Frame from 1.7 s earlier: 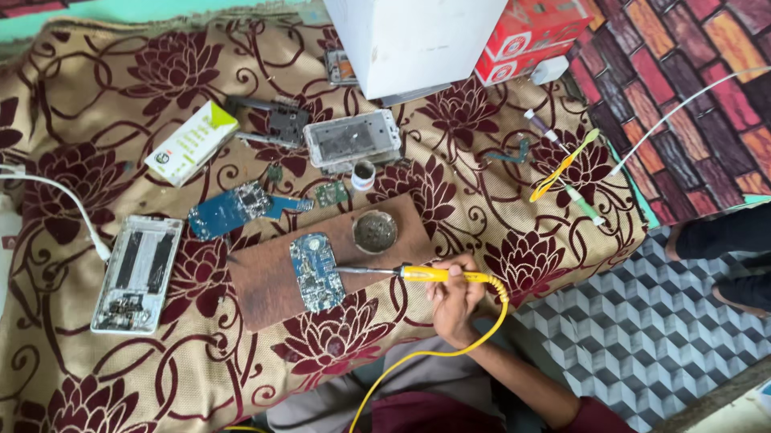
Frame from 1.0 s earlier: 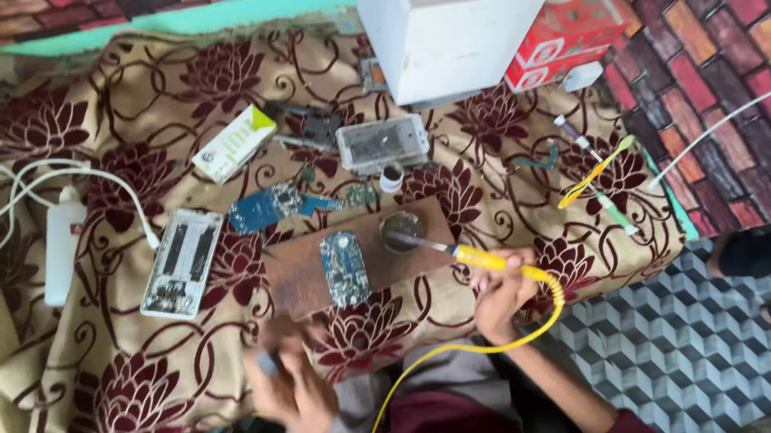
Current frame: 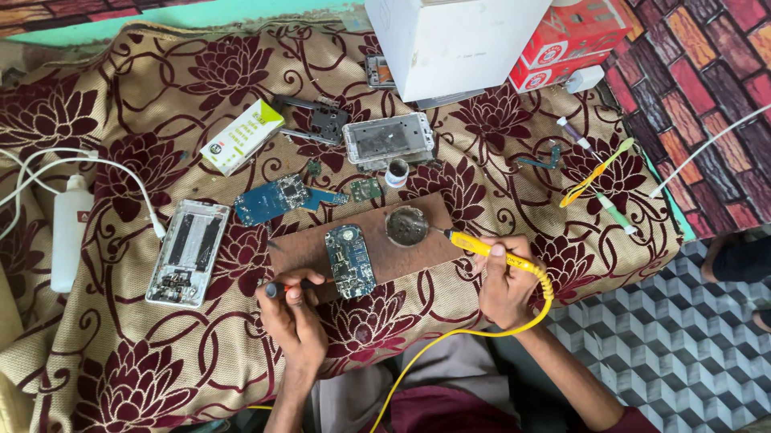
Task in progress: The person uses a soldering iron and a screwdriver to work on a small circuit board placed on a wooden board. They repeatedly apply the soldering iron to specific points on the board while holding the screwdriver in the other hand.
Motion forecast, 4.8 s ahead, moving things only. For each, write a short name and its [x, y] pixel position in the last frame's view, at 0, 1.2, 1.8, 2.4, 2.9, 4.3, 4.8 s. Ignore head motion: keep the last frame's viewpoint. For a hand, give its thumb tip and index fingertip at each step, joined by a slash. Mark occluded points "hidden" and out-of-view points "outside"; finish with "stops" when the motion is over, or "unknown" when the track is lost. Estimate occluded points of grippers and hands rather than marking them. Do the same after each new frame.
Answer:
yellow soldering iron: [465, 242] [466, 239] [455, 254] [455, 261] [456, 261] [473, 259] [471, 259]
right hand: [493, 246]/[488, 243] [492, 246]/[490, 247] [506, 241]/[477, 243] [500, 250]/[478, 254] [504, 250]/[480, 253] [520, 250]/[496, 255] [518, 247]/[494, 252]

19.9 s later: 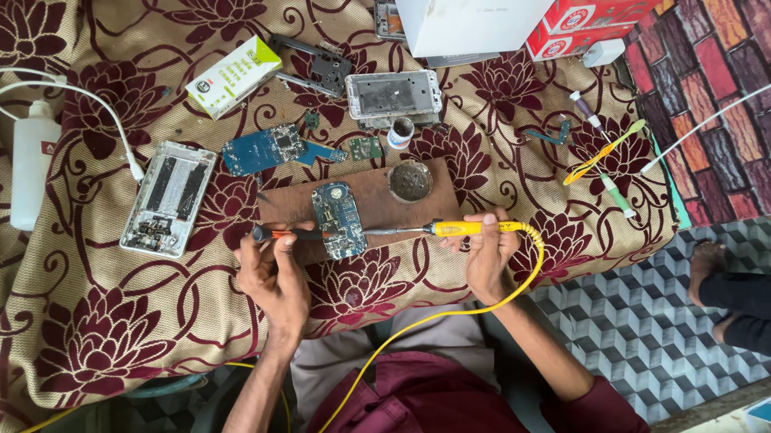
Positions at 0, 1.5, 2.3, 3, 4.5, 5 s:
yellow soldering iron: [446, 229] [448, 232] [447, 228] [447, 227] [464, 207] [464, 208]
right hand: [492, 218]/[472, 222] [492, 222]/[472, 225] [493, 219]/[473, 221] [493, 219]/[472, 220] [496, 212]/[488, 205] [505, 208]/[492, 204]

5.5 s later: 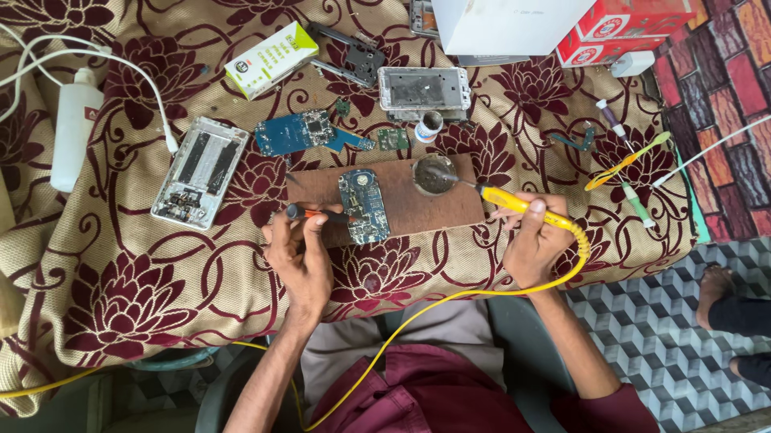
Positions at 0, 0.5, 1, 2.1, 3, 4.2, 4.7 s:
yellow soldering iron: [496, 197] [500, 199] [487, 203] [479, 224] [475, 227] stops
right hand: [535, 202]/[522, 198] [536, 201]/[522, 198] [527, 206]/[515, 201] [532, 220]/[503, 217] [524, 217]/[500, 220] stops

